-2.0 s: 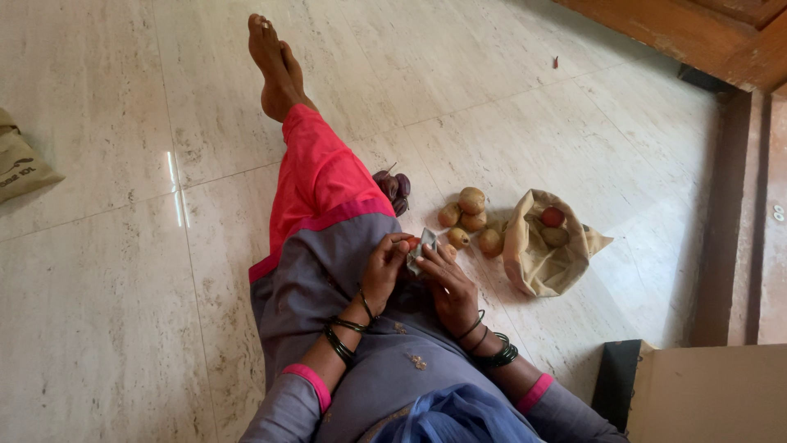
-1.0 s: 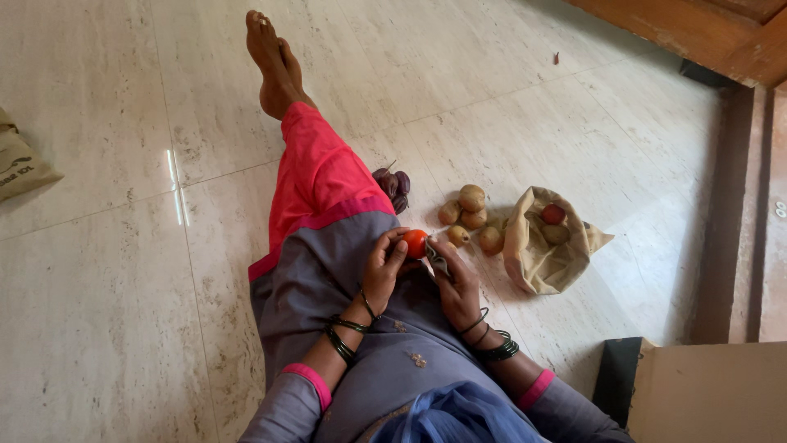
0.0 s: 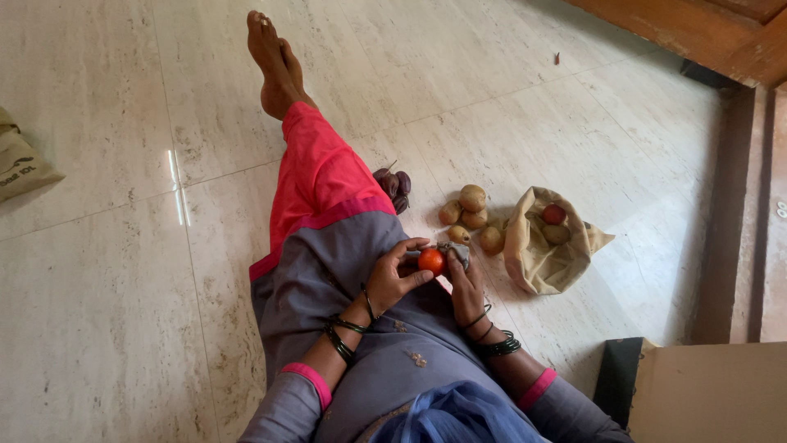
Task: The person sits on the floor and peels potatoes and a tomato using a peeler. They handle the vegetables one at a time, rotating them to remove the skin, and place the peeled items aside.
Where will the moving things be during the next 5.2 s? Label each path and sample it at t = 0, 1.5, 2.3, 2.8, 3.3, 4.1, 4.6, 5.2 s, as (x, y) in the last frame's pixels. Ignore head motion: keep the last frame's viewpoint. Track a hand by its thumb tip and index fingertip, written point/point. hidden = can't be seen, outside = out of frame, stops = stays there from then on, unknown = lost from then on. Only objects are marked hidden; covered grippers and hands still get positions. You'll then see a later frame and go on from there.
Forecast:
red tomato: (430, 261) (407, 238) (416, 250) (410, 245) (422, 254) (421, 254) (420, 260) (416, 249)
small grey cloth: (455, 256) (421, 247) (429, 254) (423, 244) (436, 252) (444, 256) (432, 254) (431, 252)
left hand: (431, 275)/(427, 242) (400, 242)/(405, 232) (417, 256)/(419, 241) (418, 253)/(418, 233) (423, 263)/(424, 241) (425, 265)/(421, 239) (427, 271)/(427, 253) (414, 256)/(417, 241)
right hand: (452, 254)/(442, 247) (426, 271)/(419, 248) (425, 267)/(427, 236) (429, 272)/(421, 248) (440, 262)/(435, 242) (443, 261)/(444, 245) (435, 264)/(429, 245) (430, 271)/(432, 239)

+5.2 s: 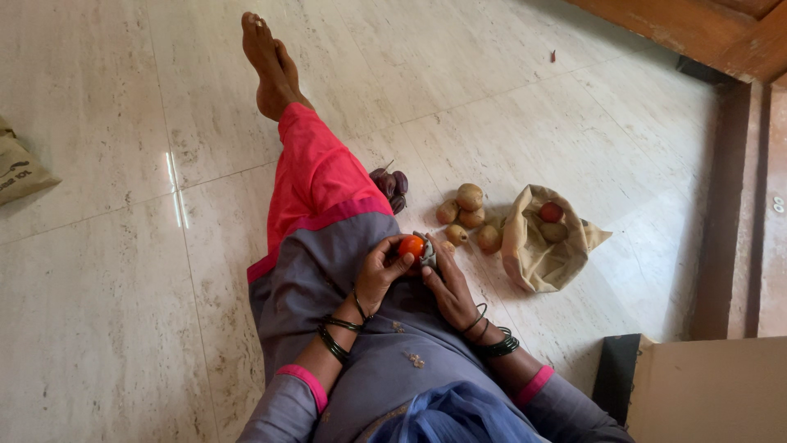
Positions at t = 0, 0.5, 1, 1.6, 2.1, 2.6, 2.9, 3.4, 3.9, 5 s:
red tomato: (412, 247) (415, 259) (422, 263) (412, 252) (419, 258) (407, 255) (406, 254) (400, 243) (418, 246) (451, 244)
small grey cloth: (427, 250) (429, 259) (433, 248) (422, 257) (433, 242) (418, 260) (419, 259) (419, 251) (434, 249) (466, 237)
left hand: (411, 255)/(413, 239) (411, 258)/(418, 249) (418, 270)/(420, 250) (420, 268)/(418, 243) (419, 269)/(420, 244) (415, 267)/(418, 241) (414, 269)/(415, 243) (406, 252)/(392, 233) (418, 265)/(415, 232) (454, 240)/(447, 233)
right hand: (426, 269)/(427, 237) (431, 268)/(429, 246) (444, 252)/(425, 251) (433, 268)/(422, 248) (437, 255)/(424, 239) (433, 272)/(417, 253) (433, 273)/(416, 255) (422, 270)/(423, 246) (435, 262)/(439, 245) (477, 250)/(468, 230)

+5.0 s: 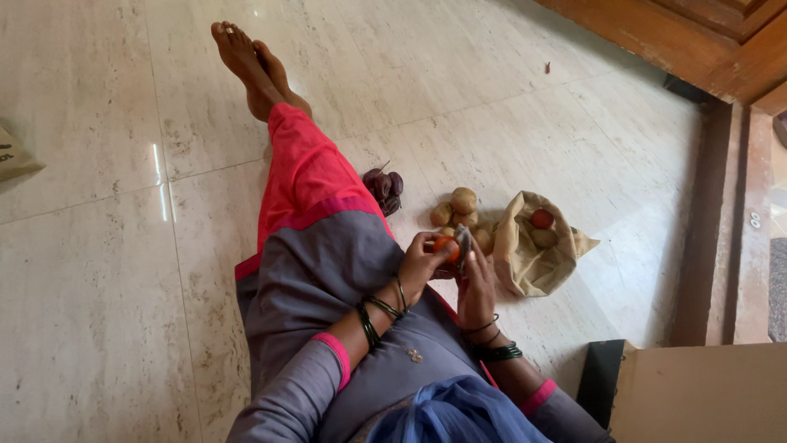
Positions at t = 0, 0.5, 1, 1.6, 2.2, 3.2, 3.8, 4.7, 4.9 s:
red tomato: (446, 249) (441, 241) (435, 232) (437, 240) (438, 249) (426, 254) (428, 251) (424, 246) (428, 257)
small grey cloth: (462, 241) (442, 238) (445, 238) (444, 246) (451, 232) (444, 261) (439, 262) (437, 263) (444, 262)
left hand: (450, 244)/(443, 238) (438, 236)/(446, 247) (431, 229)/(428, 221) (436, 240)/(445, 245) (429, 242)/(437, 237) (439, 261)/(437, 245) (434, 259)/(433, 246) (432, 248)/(435, 236) (439, 267)/(442, 248)
right hand: (473, 254)/(464, 235) (454, 248)/(444, 231) (458, 243)/(439, 235) (454, 255)/(451, 230) (462, 243)/(437, 244) (447, 276)/(444, 244) (450, 266)/(445, 248) stops

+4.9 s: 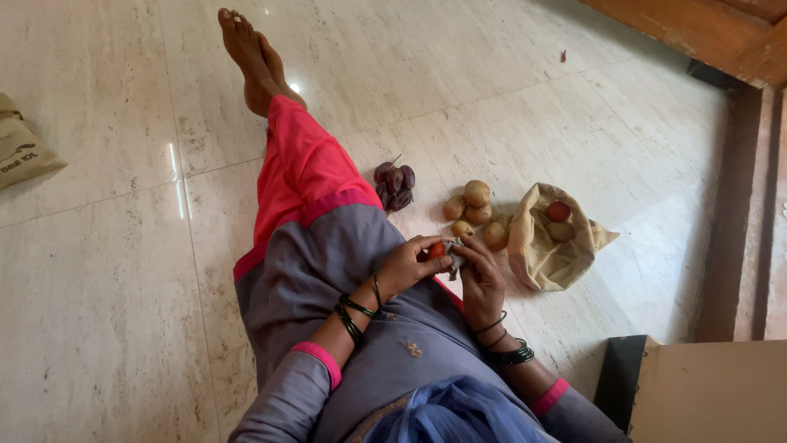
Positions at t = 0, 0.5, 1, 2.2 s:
left hand: (448, 262)/(451, 242) (448, 263)/(445, 233) (436, 237)/(442, 250) (438, 241)/(443, 242)

